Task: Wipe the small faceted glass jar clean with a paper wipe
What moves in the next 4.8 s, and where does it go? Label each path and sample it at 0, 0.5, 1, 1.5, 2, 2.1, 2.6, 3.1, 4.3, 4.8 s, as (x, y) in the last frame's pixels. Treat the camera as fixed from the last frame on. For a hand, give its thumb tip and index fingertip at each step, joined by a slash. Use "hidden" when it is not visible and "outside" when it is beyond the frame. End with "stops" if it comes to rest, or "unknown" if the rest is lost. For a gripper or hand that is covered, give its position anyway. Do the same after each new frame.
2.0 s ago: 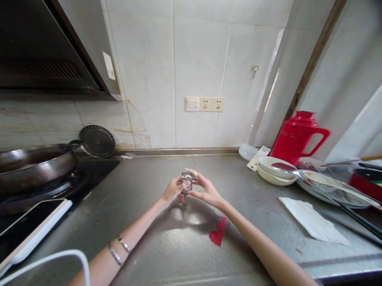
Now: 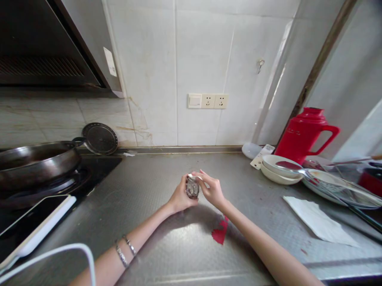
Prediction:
small faceted glass jar: (192, 188) (192, 188) (191, 186) (191, 187) (191, 185) (192, 185) (192, 185) (192, 188) (189, 180) (189, 181)
small folded white paper wipe: (193, 177) (195, 175) (193, 177) (190, 181) (191, 181) (192, 178) (193, 177) (188, 186) (196, 175) (194, 176)
left hand: (197, 200)/(193, 176) (196, 201)/(193, 176) (196, 200)/(192, 176) (197, 198)/(194, 176) (196, 198)/(193, 175) (197, 198)/(193, 175) (197, 198)/(192, 176) (201, 199)/(200, 183) (199, 191)/(192, 178) (198, 193)/(191, 178)
right hand: (199, 180)/(190, 177) (197, 177)/(191, 177) (198, 179)/(191, 178) (196, 186)/(188, 179) (197, 186)/(189, 181) (198, 183)/(190, 178) (198, 181)/(191, 178) (197, 191)/(184, 186) (199, 181)/(193, 175) (199, 182)/(192, 176)

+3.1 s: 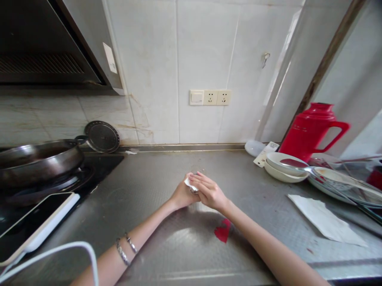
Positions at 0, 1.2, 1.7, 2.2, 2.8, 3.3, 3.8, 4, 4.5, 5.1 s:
small faceted glass jar: (194, 186) (191, 177) (191, 179) (193, 179) (194, 180) (193, 178) (192, 178) (192, 174) (190, 176) (194, 175)
small folded white paper wipe: (190, 184) (198, 173) (196, 173) (192, 182) (197, 174) (197, 173) (197, 174) (191, 183) (199, 168) (199, 168)
left hand: (203, 197)/(203, 181) (201, 188)/(194, 175) (200, 190)/(194, 175) unknown
right hand: (200, 188)/(187, 183) (202, 179)/(195, 173) (201, 179)/(194, 174) (201, 184)/(191, 179) (204, 180)/(193, 175) (205, 180)/(194, 175) (205, 181)/(194, 177) (201, 186)/(189, 184) (202, 176)/(196, 167) (194, 184)/(194, 168)

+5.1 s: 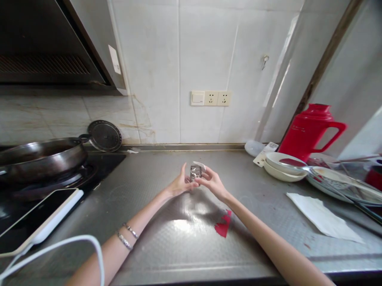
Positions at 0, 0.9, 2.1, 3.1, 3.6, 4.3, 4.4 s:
small faceted glass jar: (195, 172) (194, 179) stops
small folded white paper wipe: (199, 165) (201, 170) (197, 174) (199, 173) (196, 175) (201, 171) (202, 171)
left hand: (199, 184)/(187, 164) (202, 190)/(194, 172) (202, 193)/(197, 173) (204, 192)/(196, 174) stops
right hand: (195, 180)/(195, 166) (201, 173)/(197, 171) (204, 178)/(194, 174) (204, 177)/(196, 173) (202, 180)/(193, 174) (203, 175)/(196, 171) (203, 175)/(197, 170)

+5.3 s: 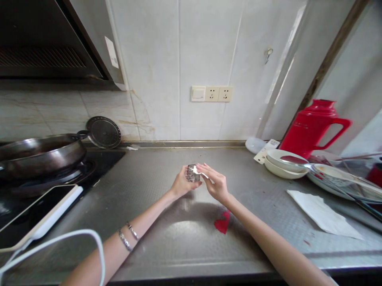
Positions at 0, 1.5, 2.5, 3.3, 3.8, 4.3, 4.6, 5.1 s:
small faceted glass jar: (193, 173) (195, 173) (195, 177) (193, 174) (195, 177) (196, 179) (197, 181) (194, 175)
small folded white paper wipe: (198, 171) (198, 165) (202, 166) (195, 170) (191, 176) (193, 178) (195, 172) (199, 167)
left hand: (202, 183)/(194, 170) (200, 191)/(189, 159) (204, 189)/(197, 168) (201, 185)/(194, 167) unknown
right hand: (203, 176)/(195, 172) (192, 183)/(192, 167) (203, 171)/(197, 166) (201, 175)/(193, 170) (201, 180)/(189, 174) (200, 180)/(191, 177) (203, 176)/(194, 172) (203, 173)/(196, 168)

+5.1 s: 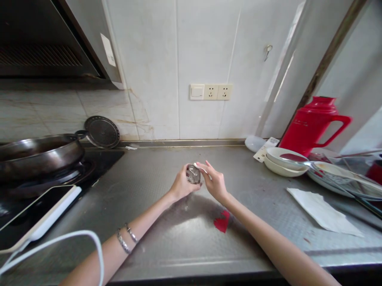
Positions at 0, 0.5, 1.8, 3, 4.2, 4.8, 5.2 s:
small faceted glass jar: (193, 174) (194, 175) (192, 173) (194, 174) (192, 174) (190, 176) (192, 182)
small folded white paper wipe: (198, 166) (195, 170) (196, 168) (191, 178) (196, 165) (195, 167) (195, 169)
left hand: (201, 184)/(195, 167) (201, 184)/(195, 170) (201, 179)/(196, 171) (199, 185)/(195, 168) (198, 190)/(191, 164) (199, 188)/(190, 168) (201, 194)/(192, 171)
right hand: (202, 172)/(195, 166) (201, 175)/(192, 169) (206, 173)/(194, 168) (200, 180)/(188, 178) (193, 180)/(192, 166) (196, 170)/(192, 169) (198, 170)/(191, 171)

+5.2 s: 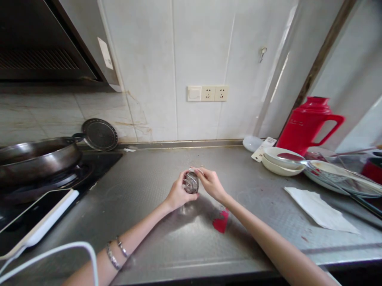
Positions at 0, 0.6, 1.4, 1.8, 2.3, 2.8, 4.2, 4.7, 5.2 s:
small folded white paper wipe: (193, 170) (190, 173) (188, 180) (190, 179) (190, 178) (191, 173) (185, 182) (184, 183) (185, 185)
right hand: (196, 171)/(190, 172) (194, 175)/(187, 173) (192, 182)/(184, 178) (193, 177)/(187, 174) (194, 175)/(189, 171) (196, 173)/(190, 170) (190, 186)/(182, 183) (189, 186)/(181, 183) (188, 189)/(181, 185)

